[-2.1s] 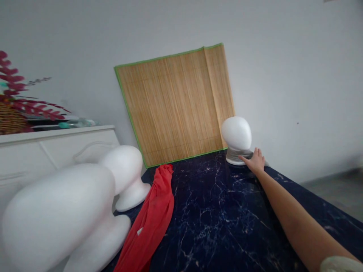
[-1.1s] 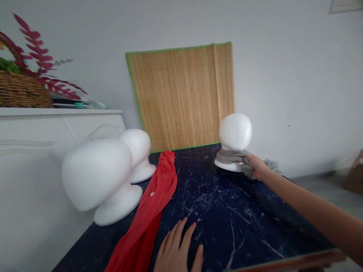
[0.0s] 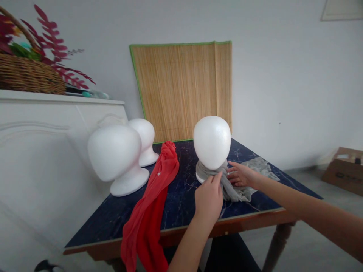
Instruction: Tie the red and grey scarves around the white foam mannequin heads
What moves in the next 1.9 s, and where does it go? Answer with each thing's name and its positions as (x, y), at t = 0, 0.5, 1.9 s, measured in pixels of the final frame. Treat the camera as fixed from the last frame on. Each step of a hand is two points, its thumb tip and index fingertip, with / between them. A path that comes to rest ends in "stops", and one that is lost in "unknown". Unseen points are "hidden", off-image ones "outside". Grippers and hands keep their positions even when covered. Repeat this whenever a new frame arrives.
grey scarf: (231, 184) (230, 183) (197, 184)
left hand: (218, 185)/(222, 173) (213, 180)/(214, 180) (185, 187)/(185, 191)
right hand: (228, 163)/(227, 172) (221, 162)/(227, 165) (239, 158)/(234, 159)

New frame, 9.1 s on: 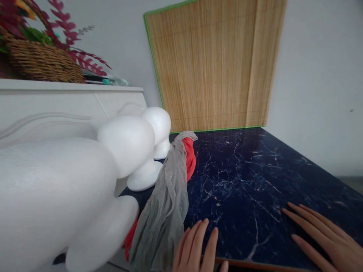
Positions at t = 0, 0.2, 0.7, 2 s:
left hand: (222, 254)/(219, 229) (224, 250)/(227, 226) (232, 256)/(229, 236) (225, 256)/(229, 236)
right hand: (298, 243)/(285, 213) (295, 255)/(286, 227) (286, 261)/(288, 239) (291, 261)/(288, 240)

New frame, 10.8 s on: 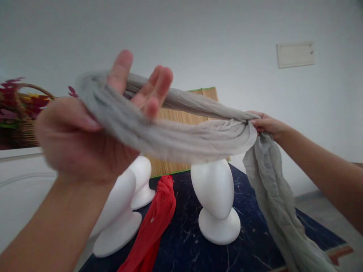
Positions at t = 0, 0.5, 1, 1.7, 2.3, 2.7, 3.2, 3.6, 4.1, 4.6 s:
grey scarf: (221, 136) (247, 170) (267, 206) (225, 261) (227, 258) (227, 256) outside outside (231, 244) outside
right hand: (247, 124)/(244, 122) (229, 156)/(224, 155) (260, 193)/(259, 194) (224, 230)/(219, 232) (239, 235)/(237, 231) (241, 220)/(239, 218) (239, 215)/(235, 211) (240, 218)/(236, 214) (244, 237)/(241, 220) (244, 224)/(239, 222)

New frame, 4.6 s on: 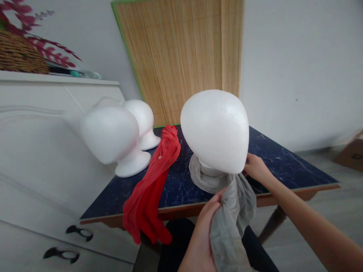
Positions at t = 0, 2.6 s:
white foam mannequin head: (216, 135) (234, 104)
grey scarf: (233, 198) (236, 122)
left hand: (229, 206)/(235, 195) (228, 168)/(226, 157)
right hand: (242, 165)/(237, 164) (237, 116)/(244, 107)

